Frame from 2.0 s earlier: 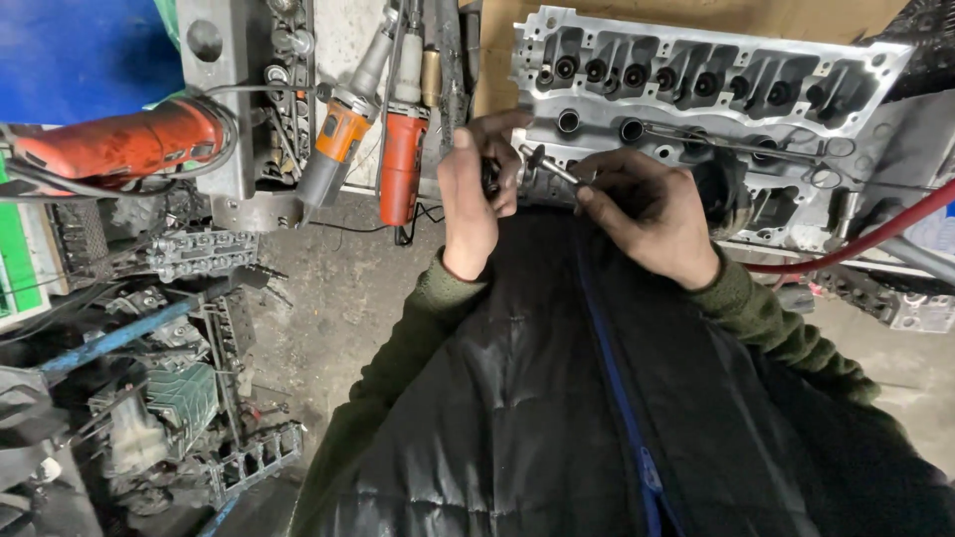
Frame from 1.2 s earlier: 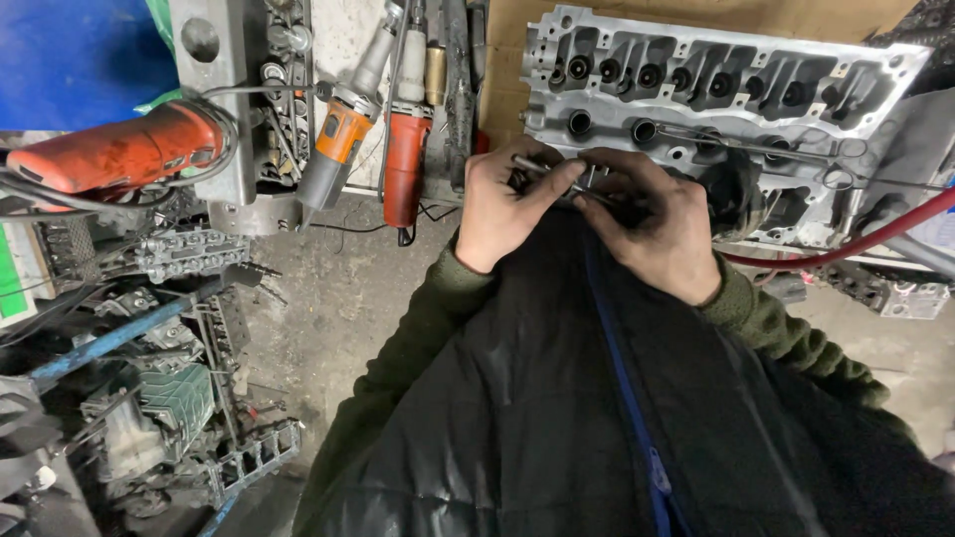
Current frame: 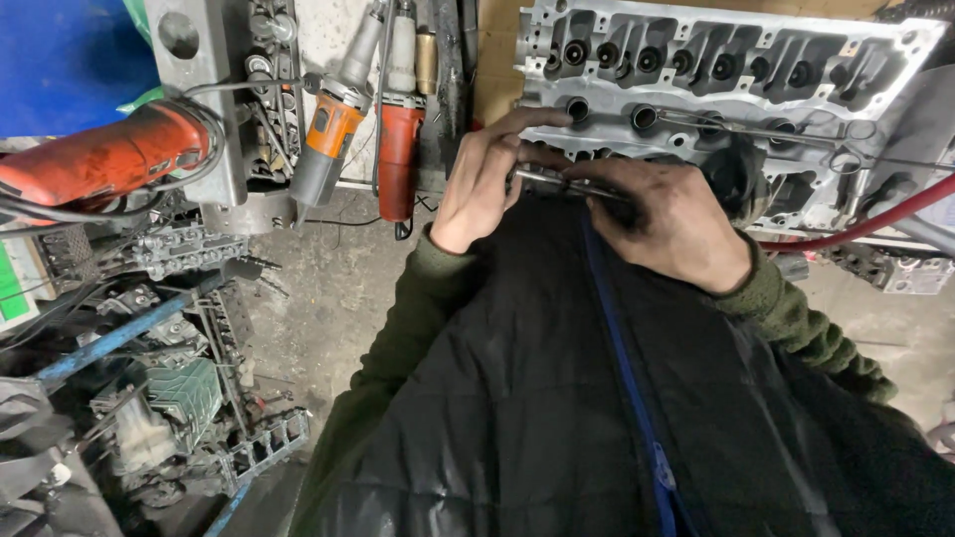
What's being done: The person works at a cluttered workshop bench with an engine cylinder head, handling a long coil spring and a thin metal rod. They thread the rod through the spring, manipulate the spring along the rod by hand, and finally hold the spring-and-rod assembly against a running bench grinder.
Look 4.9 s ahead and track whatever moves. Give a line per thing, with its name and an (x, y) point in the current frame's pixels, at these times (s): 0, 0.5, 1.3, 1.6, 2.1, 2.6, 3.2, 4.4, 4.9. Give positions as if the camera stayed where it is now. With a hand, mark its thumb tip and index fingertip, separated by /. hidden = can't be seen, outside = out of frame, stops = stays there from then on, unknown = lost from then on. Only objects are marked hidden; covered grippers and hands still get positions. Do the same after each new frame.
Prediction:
short thick steel rod: (575, 183) (576, 184) (577, 176) (572, 178) (565, 196) (546, 182) (590, 184) stops
coil spring-like stack of metal rings: (525, 173) (519, 177) (565, 168) (532, 168) (534, 185) (543, 183) (552, 180) (555, 173) (547, 178)
left hand: (522, 131)/(562, 120) (467, 146)/(575, 104) (519, 175)/(602, 122) (428, 118)/(542, 91) (470, 111)/(550, 127) (496, 105)/(561, 131) (507, 116)/(573, 144) (503, 147)/(570, 91) (496, 160)/(560, 104)
right hand: (594, 209)/(578, 172) (581, 201)/(575, 161) (590, 198)/(585, 155) (566, 202)/(563, 158) (568, 216)/(558, 177) (554, 205)/(546, 175) (584, 200)/(569, 164) (613, 202)/(624, 144) (596, 199)/(615, 143)

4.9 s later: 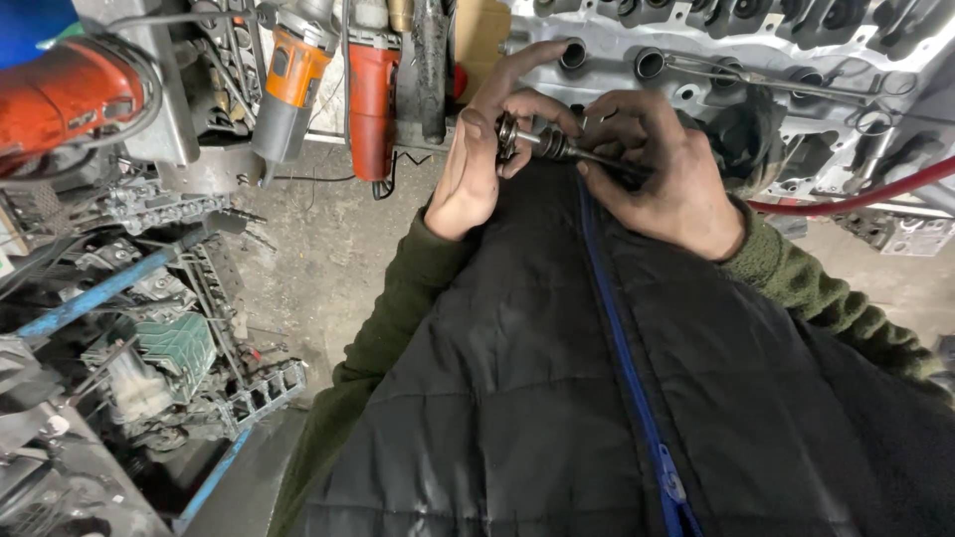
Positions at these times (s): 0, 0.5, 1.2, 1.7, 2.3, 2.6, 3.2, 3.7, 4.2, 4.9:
short thick steel rod: (585, 154) (574, 185) (570, 198) (554, 190) (562, 170) (557, 165) (527, 196) (368, 328) (306, 419) (338, 355)
coil spring-like stack of metal rings: (531, 142) (515, 177) (517, 188) (525, 188) (522, 173) (523, 164) (498, 204) (359, 344) (309, 428) (334, 364)
left hand: (466, 124)/(548, 51) (416, 159)/(524, 89) (423, 147)/(496, 119) (463, 129)/(487, 81) (443, 119)/(497, 77) (458, 121)/(503, 75) (452, 207)/(451, 201) (339, 362)/(347, 366) (303, 437)/(310, 417) (319, 398)/(292, 409)
right hand: (588, 165)/(611, 100) (576, 200)/(569, 145) (573, 208)/(561, 149) (564, 199)/(516, 123) (569, 182)/(540, 114) (564, 181)/(523, 124) (542, 202)/(517, 166) (382, 321)/(376, 305) (305, 428)/(290, 414) (369, 333)/(364, 321)

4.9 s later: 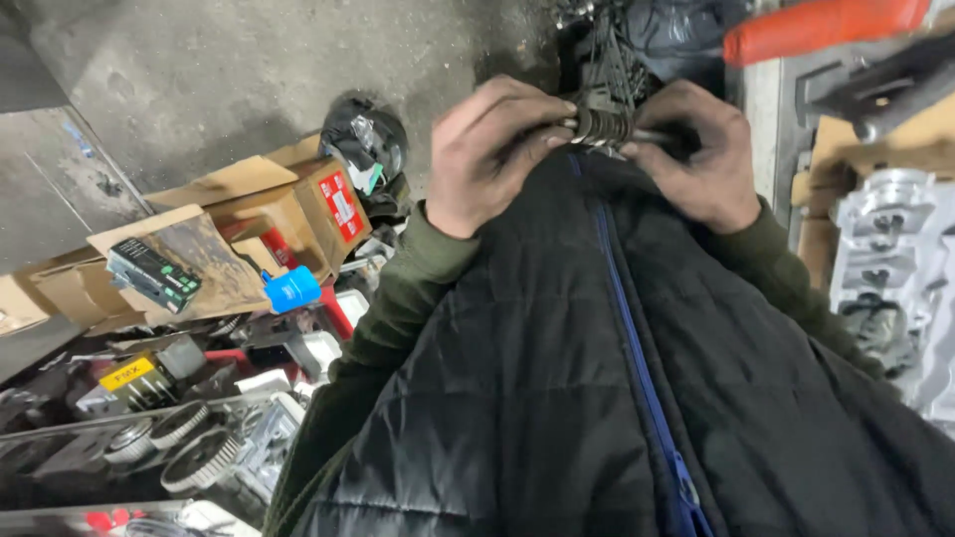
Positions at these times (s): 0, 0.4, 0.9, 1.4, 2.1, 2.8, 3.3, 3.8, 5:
short thick steel rod: (634, 133) (678, 162) (820, 151) outside outside outside outside outside outside
coil spring-like stack of metal rings: (600, 127) (649, 160) (838, 133) (769, 173) outside outside hidden hidden hidden
left hand: (565, 134)/(562, 106) (649, 190)/(663, 137) (818, 194)/(921, 122) (787, 200)/(771, 190) outside outside (909, 14)/(898, 16) (934, 59)/(923, 71) (847, 79)/(840, 88)
right hand: (629, 150)/(644, 135) (666, 172)/(686, 154) (808, 175)/(830, 143) outside outside outside outside outside outside

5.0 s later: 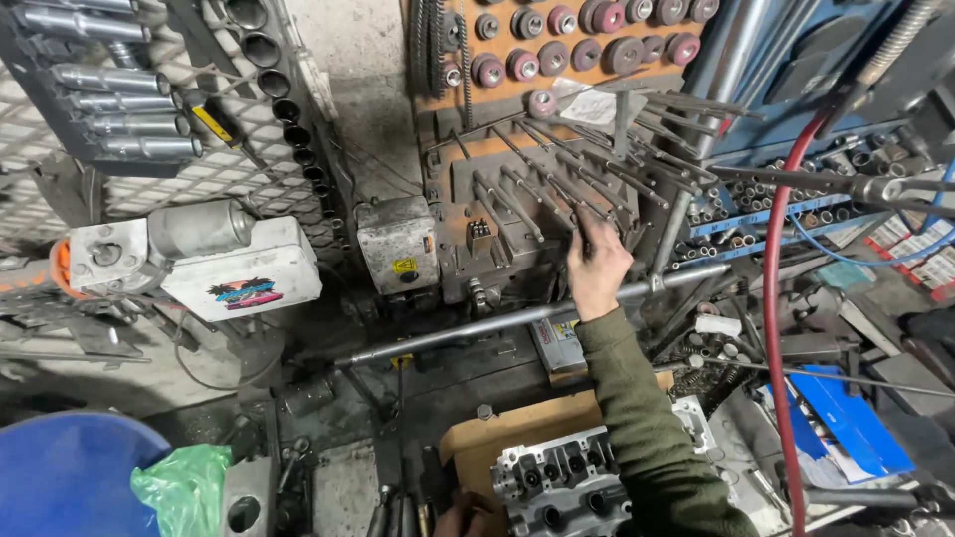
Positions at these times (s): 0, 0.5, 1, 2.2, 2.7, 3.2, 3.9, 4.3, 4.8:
long thin metal rod: hidden hidden hidden (407, 154) (432, 181) (534, 330) outside outside outside
right hand: (578, 233)/(582, 208) (583, 223)/(584, 207) (576, 187)/(579, 186) (446, 122)/(431, 120) (464, 171)/(441, 172) (512, 351)/(510, 388) outside outside outside

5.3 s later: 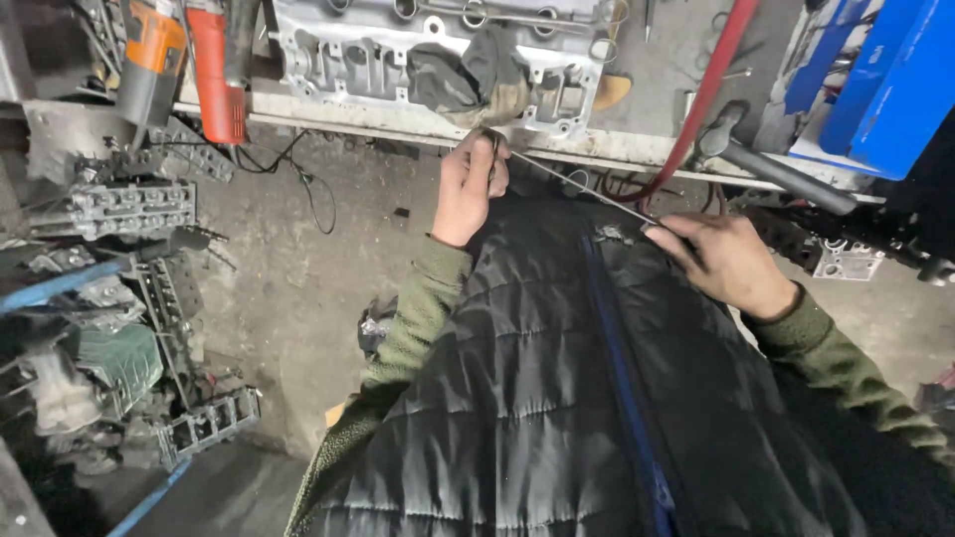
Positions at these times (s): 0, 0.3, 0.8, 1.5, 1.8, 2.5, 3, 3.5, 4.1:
coil spring-like stack of metal rings: (489, 142) (520, 132) (482, 87) (494, 132) (524, 140) (641, 130) (683, 93) (697, 87) (686, 120)
long thin metal rod: (585, 189) (600, 182) (569, 159) (577, 169) (599, 176) (708, 166) (745, 137) (720, 140) (722, 134)
left hand: (483, 139)/(503, 160) (506, 113)/(517, 163) (460, 32)/(518, 97) (498, 72)/(472, 136) (538, 67)/(524, 160) (634, 34)/(638, 132) outside/(701, 89) outside/(724, 36) outside
right hand: (653, 242)/(660, 227) (654, 235)/(660, 220) (623, 217)/(631, 198) (656, 210)/(648, 184) (684, 218)/(664, 183) (788, 204)/(782, 179) (815, 178)/(807, 151) (783, 178)/(774, 151) (773, 154)/(771, 146)

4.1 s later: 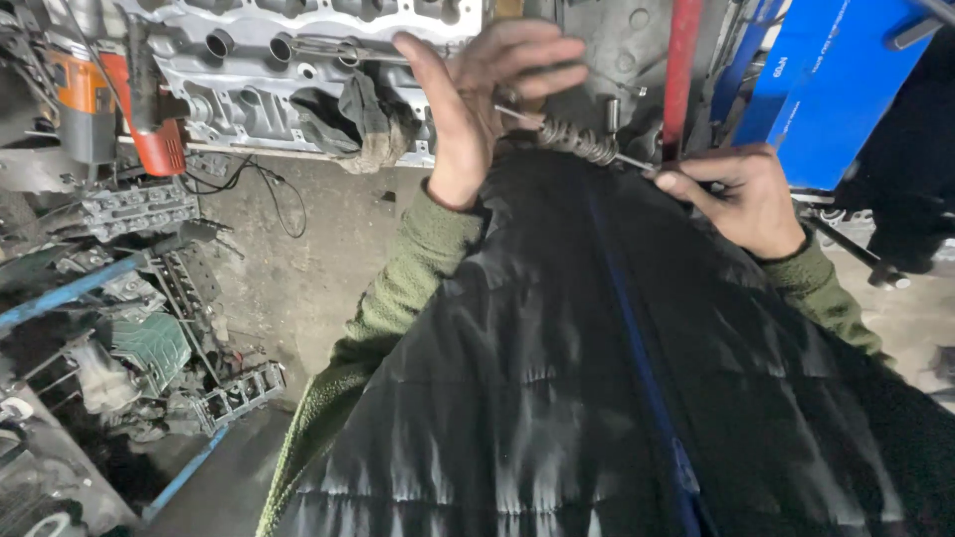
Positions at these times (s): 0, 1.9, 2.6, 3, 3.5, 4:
coil spring-like stack of metal rings: (577, 142) (776, 104) (765, 55) (750, 36) (790, 65) (789, 55)
long thin metal rod: (615, 155) (760, 62) (743, 23) (735, 13) (766, 29) (774, 35)
right hand: (664, 177)/(665, 166) (789, 135)/(780, 149) (785, 80)/(779, 101) (773, 71)/(767, 89) (818, 100)/(812, 112) (821, 97)/(816, 106)

